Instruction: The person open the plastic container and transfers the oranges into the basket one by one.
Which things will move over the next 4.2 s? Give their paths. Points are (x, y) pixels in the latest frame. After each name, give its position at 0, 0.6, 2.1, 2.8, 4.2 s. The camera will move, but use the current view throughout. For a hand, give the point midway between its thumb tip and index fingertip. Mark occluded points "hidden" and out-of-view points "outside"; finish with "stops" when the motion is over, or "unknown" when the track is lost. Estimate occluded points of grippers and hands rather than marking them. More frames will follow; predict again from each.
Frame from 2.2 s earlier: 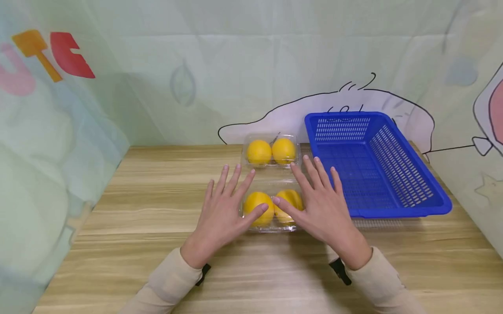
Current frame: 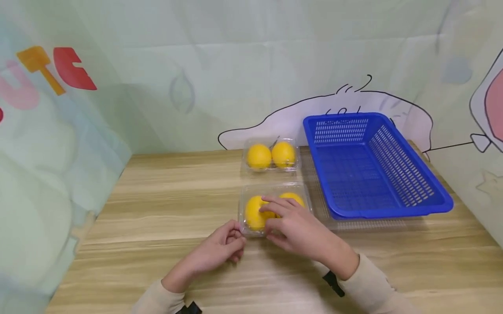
left hand: (238, 235) (238, 234) (239, 231) (246, 221) (250, 219)
right hand: (259, 234) (262, 231) (263, 228) (263, 229) (282, 218)

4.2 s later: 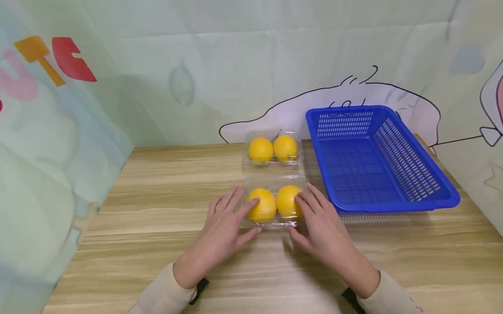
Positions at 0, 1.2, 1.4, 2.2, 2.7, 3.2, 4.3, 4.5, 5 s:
clear plastic clamshell container: (276, 201) (275, 201) (276, 201) (277, 200) (277, 200) (277, 200) (277, 201) (276, 201) (275, 190)
left hand: (251, 214) (280, 210) (281, 210) (280, 211) (281, 211) (281, 211) (279, 208) (270, 199) (234, 171)
right hand: (283, 212) (281, 212) (282, 212) (298, 219) (302, 216) (300, 220) (301, 219) (300, 220) (297, 221)

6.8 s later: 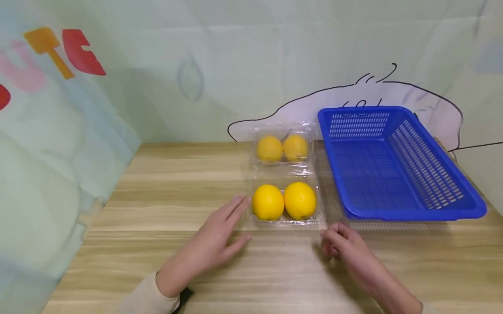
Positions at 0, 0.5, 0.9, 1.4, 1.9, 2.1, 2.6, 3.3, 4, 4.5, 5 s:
orange: (268, 202) (268, 202) (268, 202) (267, 202) (267, 202) (268, 203) (269, 202) (267, 192) (292, 190) (319, 192) (347, 179)
left hand: (243, 216) (246, 235) (247, 238) (249, 240) stops
right hand: (313, 234) (289, 225) (264, 205) (251, 202) (249, 203) (250, 203) (250, 201) (249, 189) (273, 191) (296, 192) (328, 178)

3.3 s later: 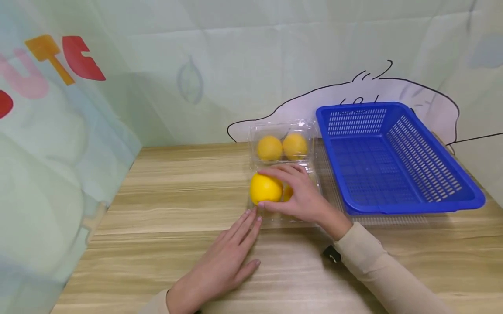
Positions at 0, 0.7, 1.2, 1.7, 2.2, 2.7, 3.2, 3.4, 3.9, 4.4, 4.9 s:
orange: (266, 188) (290, 185) (314, 185) (343, 173) (361, 165) (364, 176) (361, 186) stops
right hand: (250, 188) (273, 188) (296, 188) (327, 174) (343, 167) (343, 173) (343, 183) (341, 183) (341, 178) (341, 171) (307, 176)

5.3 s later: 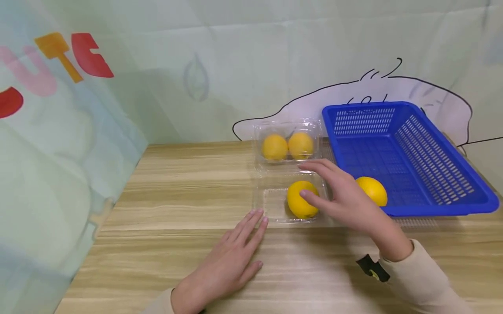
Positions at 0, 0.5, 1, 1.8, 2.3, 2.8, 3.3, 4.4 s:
orange: (303, 200) (302, 199) (301, 198) (294, 194) (297, 184) (337, 157) (359, 152) (359, 157)
right hand: (289, 180) (280, 188) (282, 195) (276, 192) (279, 181) (318, 153) (341, 145) (344, 148)

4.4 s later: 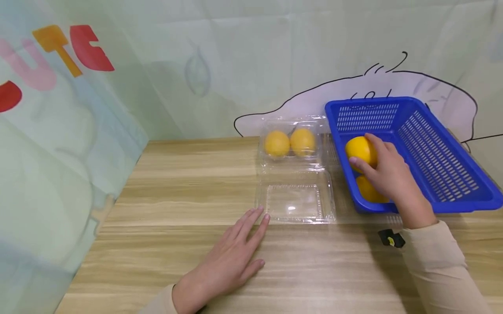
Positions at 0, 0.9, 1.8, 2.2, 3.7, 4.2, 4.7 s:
orange: (362, 154) (360, 156) (361, 162) (361, 162) (375, 165) stops
right hand: (348, 144) (346, 151) (344, 158) (346, 157) (298, 177) stops

